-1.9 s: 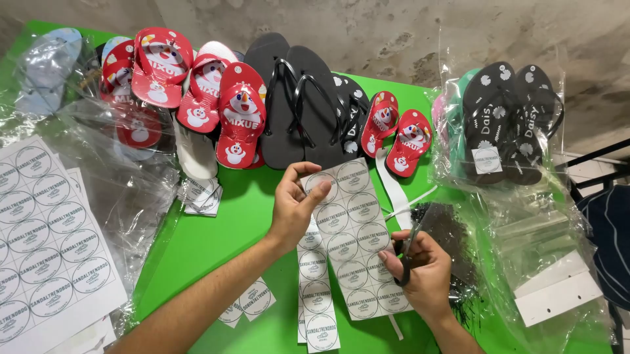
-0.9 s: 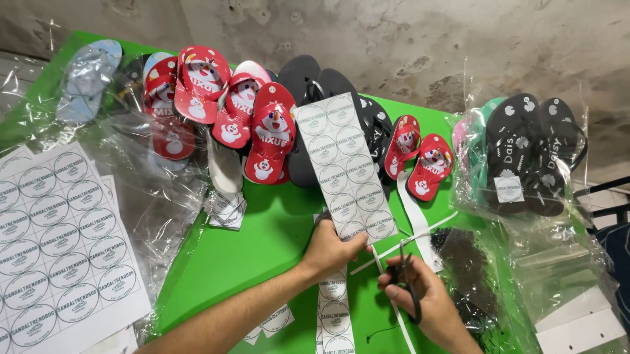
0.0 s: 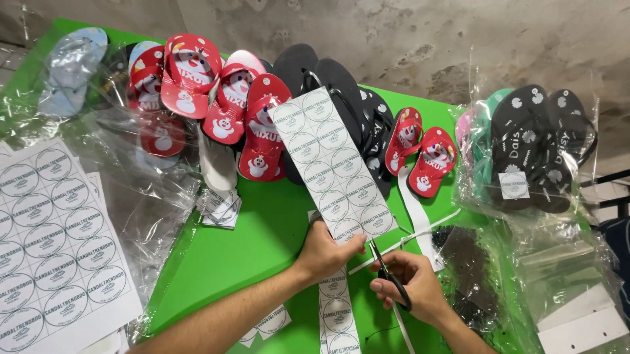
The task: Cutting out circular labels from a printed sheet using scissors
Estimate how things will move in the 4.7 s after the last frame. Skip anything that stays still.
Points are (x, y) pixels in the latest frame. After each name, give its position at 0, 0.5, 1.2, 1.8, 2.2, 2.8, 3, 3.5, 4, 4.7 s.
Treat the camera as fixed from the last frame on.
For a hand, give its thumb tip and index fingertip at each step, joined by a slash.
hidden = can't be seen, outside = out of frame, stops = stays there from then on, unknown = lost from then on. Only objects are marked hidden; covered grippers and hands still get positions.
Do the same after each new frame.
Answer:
left hand: (366, 235)/(363, 247) (363, 236)/(364, 233) (363, 238)/(364, 236) (364, 238)/(363, 238) (364, 237)/(364, 241) (364, 236)/(361, 248) (363, 234)/(359, 249) (364, 237)/(357, 248) (365, 237)/(356, 246) (364, 235)/(360, 242)

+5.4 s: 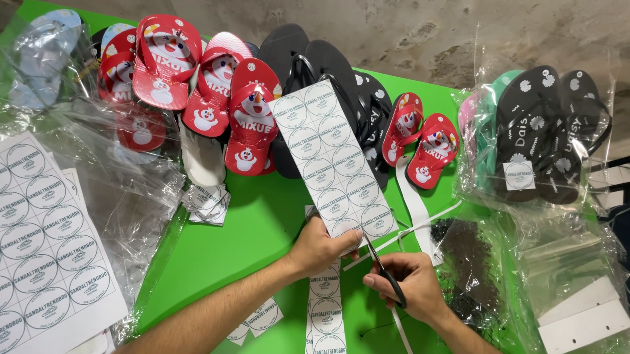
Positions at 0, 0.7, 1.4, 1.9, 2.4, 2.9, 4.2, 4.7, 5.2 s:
two-column printed label sheet: (333, 165) (334, 167) (337, 170) (338, 171) (338, 173) (337, 173) stops
left hand: (362, 233)/(360, 238) (363, 235)/(359, 239) (363, 237)/(361, 237) (364, 238)/(359, 242) (363, 238)/(360, 243) (360, 234)/(352, 243) (361, 239)/(351, 251) stops

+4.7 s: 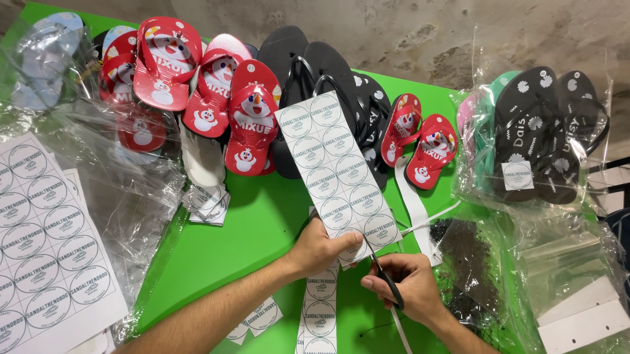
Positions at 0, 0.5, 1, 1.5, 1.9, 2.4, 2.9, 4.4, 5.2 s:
left hand: (360, 237)/(351, 250) (361, 238)/(350, 251) (362, 238)/(353, 252) (361, 239)/(362, 241) (360, 236)/(359, 242) (359, 235)/(362, 235) (360, 236)/(364, 231) stops

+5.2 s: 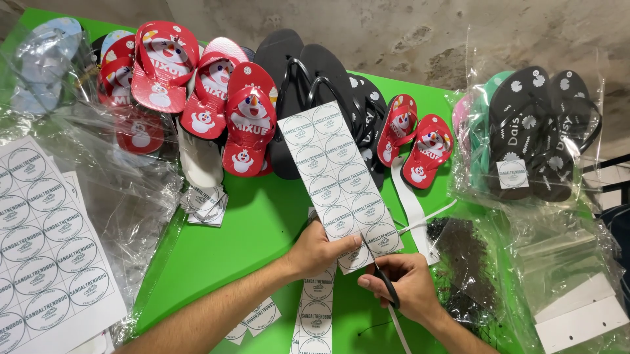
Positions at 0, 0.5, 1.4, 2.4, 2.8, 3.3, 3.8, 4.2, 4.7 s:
right hand: (358, 281)/(368, 284) (360, 277)/(378, 237) (350, 288)/(392, 218) (355, 283)/(367, 257) (357, 285)/(364, 258) (358, 284)/(366, 264) (357, 284)/(368, 270) stops

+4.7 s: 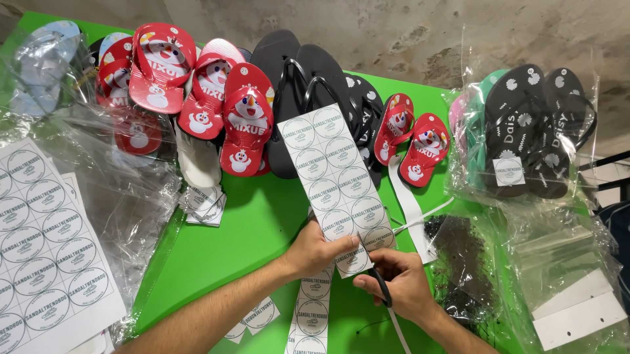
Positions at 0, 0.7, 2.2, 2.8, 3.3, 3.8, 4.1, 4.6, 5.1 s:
left hand: (357, 240)/(361, 226) (353, 234)/(356, 225) (355, 236)/(352, 240) (357, 238)/(361, 226) stops

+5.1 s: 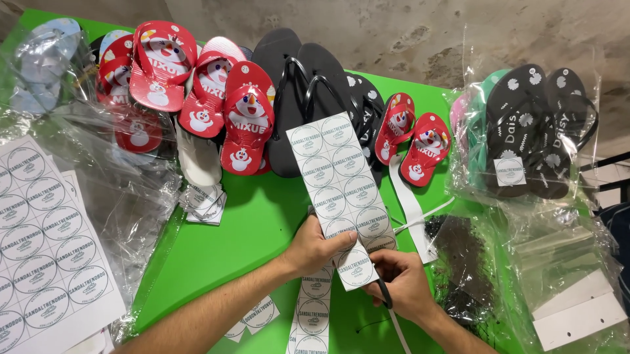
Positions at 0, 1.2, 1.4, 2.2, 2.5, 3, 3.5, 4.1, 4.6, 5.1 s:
left hand: (356, 235)/(360, 223) (355, 236)/(357, 232) (356, 238)/(359, 229) (357, 240)/(362, 224) (356, 240)/(360, 228) (353, 236)/(354, 236) (353, 236)/(356, 234) (353, 238)/(358, 233) (354, 239)/(352, 243) (354, 241)/(356, 240)

